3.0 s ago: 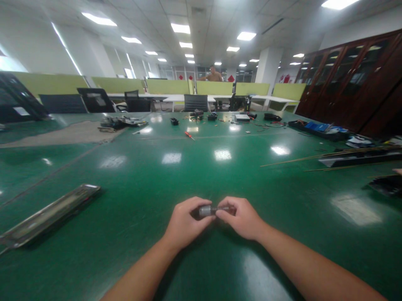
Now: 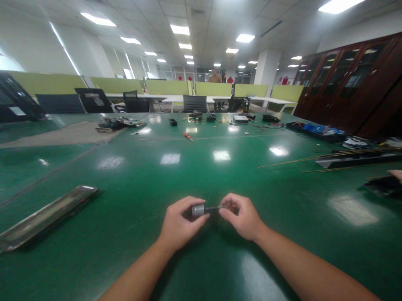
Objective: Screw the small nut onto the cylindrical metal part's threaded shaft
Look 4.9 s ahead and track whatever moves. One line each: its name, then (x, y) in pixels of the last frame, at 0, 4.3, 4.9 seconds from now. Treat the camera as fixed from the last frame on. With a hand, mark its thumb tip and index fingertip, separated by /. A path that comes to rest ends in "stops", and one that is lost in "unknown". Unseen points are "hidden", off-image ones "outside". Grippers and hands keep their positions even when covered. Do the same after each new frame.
cylindrical metal part with threaded shaft: (200, 210) (156, 192) (203, 215)
left hand: (207, 213)/(205, 205) (167, 189)/(163, 187) (208, 220)/(209, 206)
right hand: (220, 210)/(221, 210) (214, 215)/(211, 213) (210, 222)/(207, 196)

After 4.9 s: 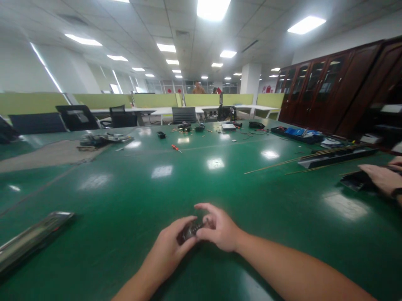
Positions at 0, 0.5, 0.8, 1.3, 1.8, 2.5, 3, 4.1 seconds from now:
left hand: (196, 236)/(197, 220) (193, 234)/(192, 223) (193, 235)/(195, 223) (192, 234)/(193, 228) stops
right hand: (197, 237)/(194, 210) (199, 234)/(196, 224) (199, 236)/(196, 227) (198, 237)/(196, 230) stops

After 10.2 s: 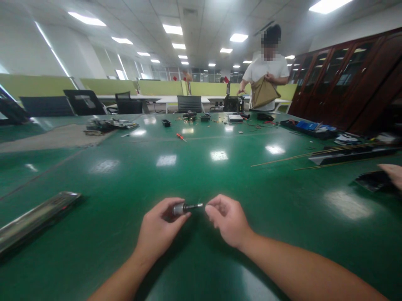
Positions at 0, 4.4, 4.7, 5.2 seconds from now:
cylindrical metal part with threaded shaft: (180, 209) hidden (197, 219) (192, 215)
right hand: (206, 207)/(207, 212) (199, 219)/(197, 211) (213, 207)/(207, 194) (209, 227)/(202, 208)

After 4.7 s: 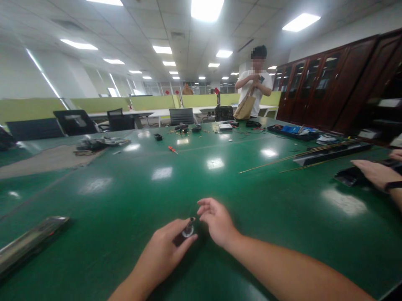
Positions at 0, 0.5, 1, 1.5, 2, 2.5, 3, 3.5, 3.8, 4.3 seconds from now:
left hand: (195, 235)/(197, 221) (186, 232)/(188, 223) (189, 235)/(193, 226) (188, 234)/(191, 226) (187, 233)/(189, 225) (187, 232)/(189, 225) stops
right hand: (204, 218)/(198, 205) (200, 238)/(192, 220) (196, 236)/(192, 230) (194, 235)/(191, 230) (194, 233)/(192, 230) (192, 234)/(192, 230) (193, 234)/(193, 230) (194, 232)/(193, 229) stops

